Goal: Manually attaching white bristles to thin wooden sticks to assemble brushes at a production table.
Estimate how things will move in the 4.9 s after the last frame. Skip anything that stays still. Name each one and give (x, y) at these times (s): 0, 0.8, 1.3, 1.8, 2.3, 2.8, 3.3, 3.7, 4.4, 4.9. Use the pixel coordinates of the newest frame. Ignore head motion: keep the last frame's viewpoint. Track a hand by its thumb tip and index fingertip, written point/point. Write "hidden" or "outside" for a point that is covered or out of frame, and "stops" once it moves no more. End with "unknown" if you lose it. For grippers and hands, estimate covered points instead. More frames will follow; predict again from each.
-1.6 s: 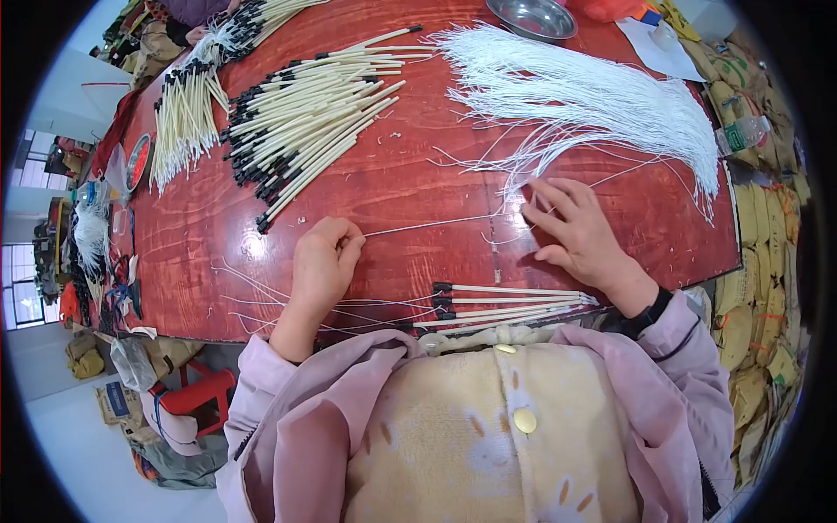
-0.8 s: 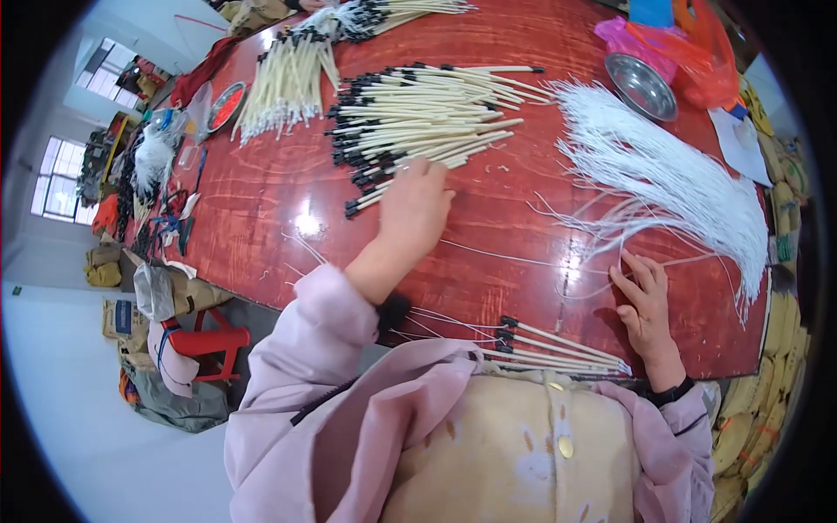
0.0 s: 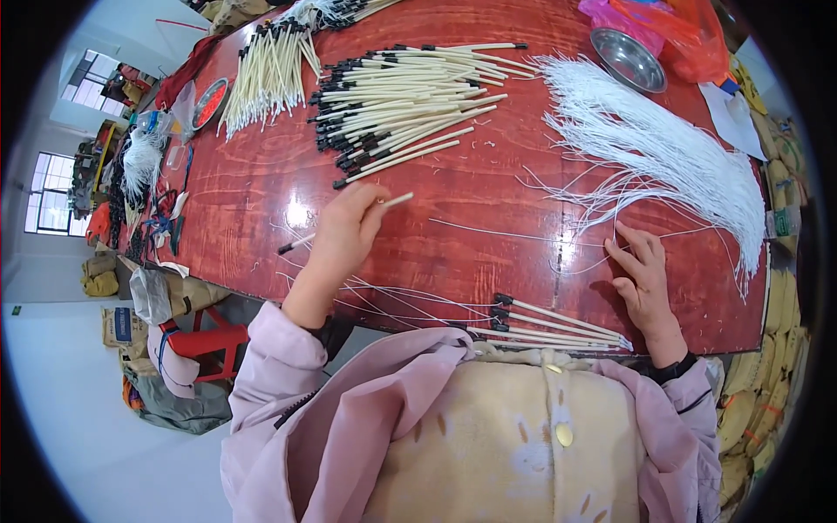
white string: (582, 243) (576, 243) (573, 242) (580, 230) (574, 245) (468, 233) (446, 334) hidden hidden hidden
black-tipped wooden stick: (347, 222) (359, 230) (359, 227) (431, 223) (498, 231) (486, 235) (559, 345) (552, 346) stops
white string: hidden hidden hidden hidden hidden hidden hidden (607, 215) (598, 248) (608, 249)
left hand: (383, 204)/(386, 197) (393, 225)/(397, 218) (395, 221)/(399, 215) (470, 224)/(473, 219) (441, 230)/(423, 210) (290, 211)/(285, 212) (273, 257)/(259, 247) (548, 263)/(572, 244) (519, 290)/(515, 281) (496, 236)/(486, 226)
right hand: (610, 282)/(612, 245) (602, 288)/(609, 243) (601, 289)/(608, 243) (581, 297)/(596, 235) (557, 265)/(565, 222) (539, 239)/(538, 238) (615, 326)/(622, 318) (629, 248)/(622, 231) (608, 272)/(612, 233) (608, 306)/(618, 242)

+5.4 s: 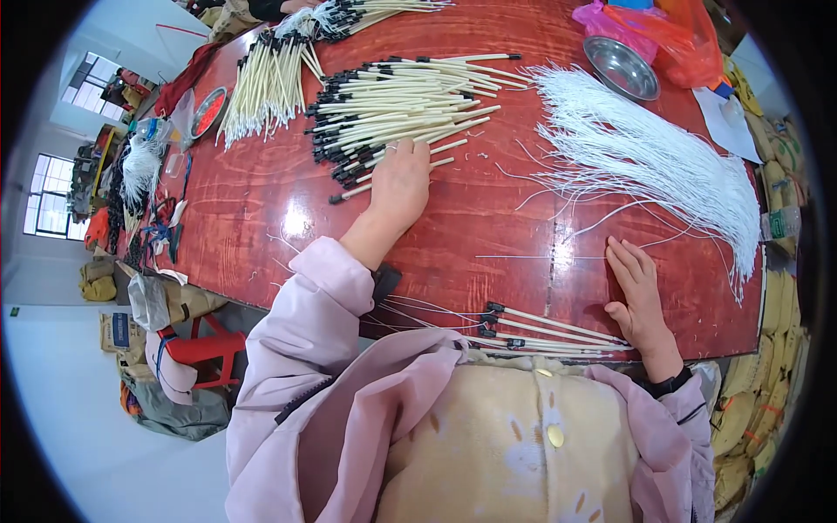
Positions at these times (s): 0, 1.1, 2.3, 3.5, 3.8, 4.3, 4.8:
white string: hidden (599, 257) (576, 254) (479, 299) (511, 295) stops
black-tipped wooden stick: (392, 179) hidden (501, 241) (586, 319) (595, 318) stops

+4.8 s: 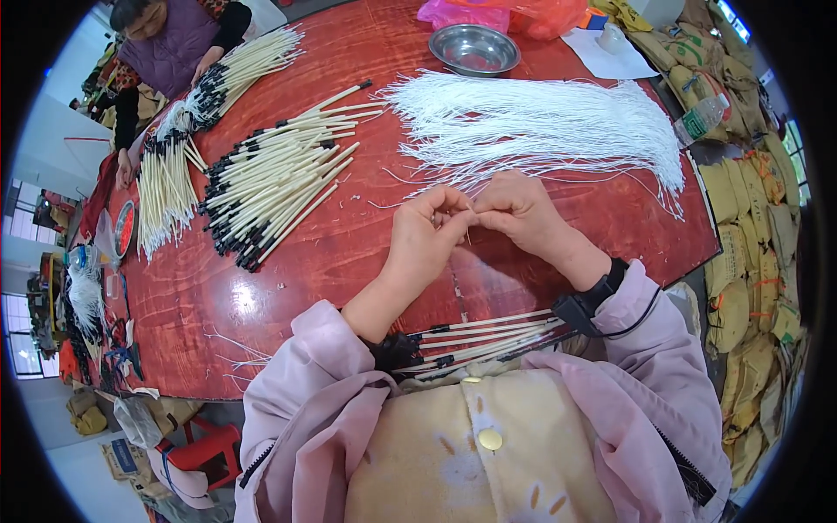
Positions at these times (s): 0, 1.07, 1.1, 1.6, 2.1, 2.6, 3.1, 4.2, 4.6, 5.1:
white string: (536, 173) (538, 173) (539, 174) (538, 179) (552, 184) (552, 209) (546, 215) (523, 234) (514, 234) (511, 234)
black-tipped wooden stick: (296, 225) (296, 225) (296, 225) (296, 225) (296, 225) (296, 225) (296, 225) (300, 227) (297, 307) (315, 335)
left hand: (472, 215)/(469, 208) (468, 213)/(467, 214) (467, 216)/(466, 214) (476, 224)/(473, 215) (500, 239)/(497, 212) (470, 202)/(463, 186) (461, 231)/(457, 222) (318, 199)/(317, 194) (327, 285)/(327, 279) (346, 317)/(346, 313)
right hand: (474, 220)/(478, 216) (490, 192)/(487, 191) (494, 183)/(492, 183) (514, 261)/(507, 244) (539, 208)/(546, 174) (534, 277)/(545, 213) (535, 280)/(543, 216) (515, 297)/(525, 226) stops

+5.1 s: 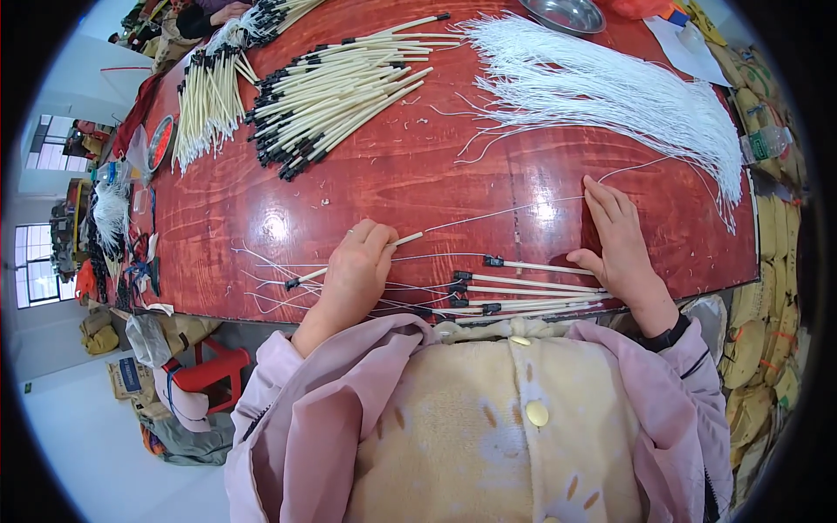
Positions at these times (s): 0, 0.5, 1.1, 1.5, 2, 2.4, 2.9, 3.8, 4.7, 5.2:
white string: (570, 197) (568, 197) (571, 198) (572, 199) (574, 207) (569, 202) (568, 205) (567, 204) (544, 190) (492, 239)
black-tipped wooden stick: (354, 259) (362, 253) (366, 251) (393, 224) (396, 231) (349, 232) (347, 247) (376, 223) (458, 213) (485, 240)
left hand: (391, 245)/(392, 240) (400, 240)/(401, 233) (404, 231)/(404, 224) (429, 203)/(424, 195) (428, 209)/(425, 202) (402, 208)/(383, 190) (392, 229)/(398, 212) (418, 217)/(433, 197) (416, 225)/(408, 213) (316, 246)/(311, 247)

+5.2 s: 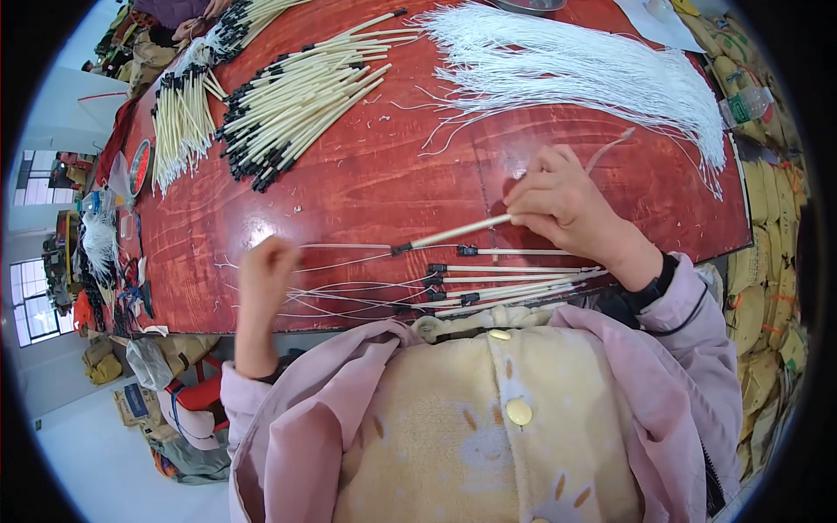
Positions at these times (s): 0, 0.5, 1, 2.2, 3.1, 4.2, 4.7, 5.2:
white string: (464, 230) (389, 283) hidden hidden hidden hidden hidden hidden
black-tipped wooden stick: (458, 231) (504, 269) stops
white string: hidden hidden (546, 134) (518, 171) (516, 169) hidden (505, 172) (499, 181)
black-tipped wooden stick: hidden hidden hidden (330, 126) (292, 211) hidden (389, 200) (419, 195)
left hand: (293, 256)/(288, 257) (331, 236)/(318, 207) (419, 214)/(415, 209) (362, 197)/(346, 199) (344, 190)/(348, 177) unknown
right hand: (520, 223)/(520, 216) (547, 245)/(538, 205) (552, 204)/(543, 160) (536, 220)/(535, 162) (539, 213)/(537, 158) unknown

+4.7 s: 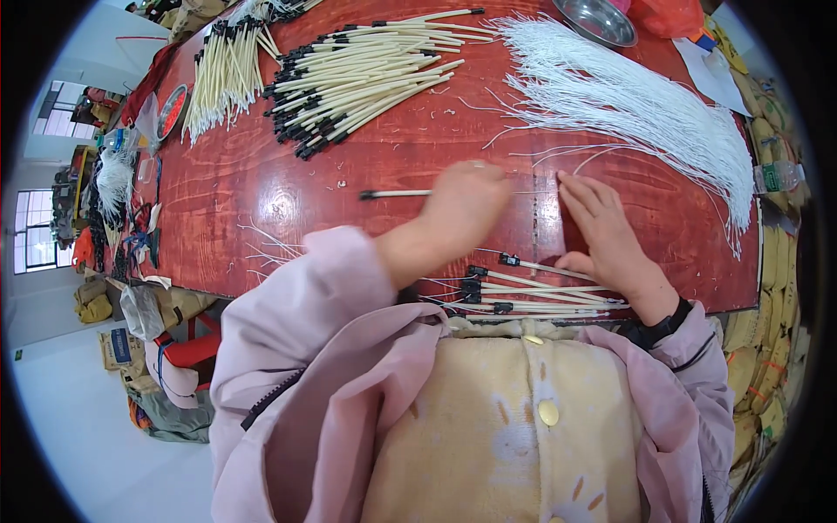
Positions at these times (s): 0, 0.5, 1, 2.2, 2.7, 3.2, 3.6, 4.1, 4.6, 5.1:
white string: (556, 191) (549, 197) (545, 210) (438, 276) hidden hidden hidden hidden hidden hidden
black-tipped wooden stick: (435, 192) (469, 194) (487, 209) (530, 282) stops
white string: hidden hidden hidden (581, 178) (577, 186) (572, 193) (574, 192) (569, 191) stops
black-tipped wooden stick: hidden hidden hidden hidden hidden (385, 107) (359, 118) (337, 212) (350, 235) (380, 221)
left hand: (489, 201)/(497, 193) (405, 201)/(391, 178) (396, 224)/(394, 204) (458, 232)/(461, 227) (428, 218)/(429, 215) (414, 164)/(399, 157) (370, 94)/(370, 88) (382, 191)/(388, 181) (397, 222)/(403, 211) (431, 215)/(438, 207)
right hand: (555, 261)/(566, 188) (551, 216)/(549, 168) (542, 216)/(544, 210) (604, 229)/(609, 180) (585, 237)/(591, 183) stops

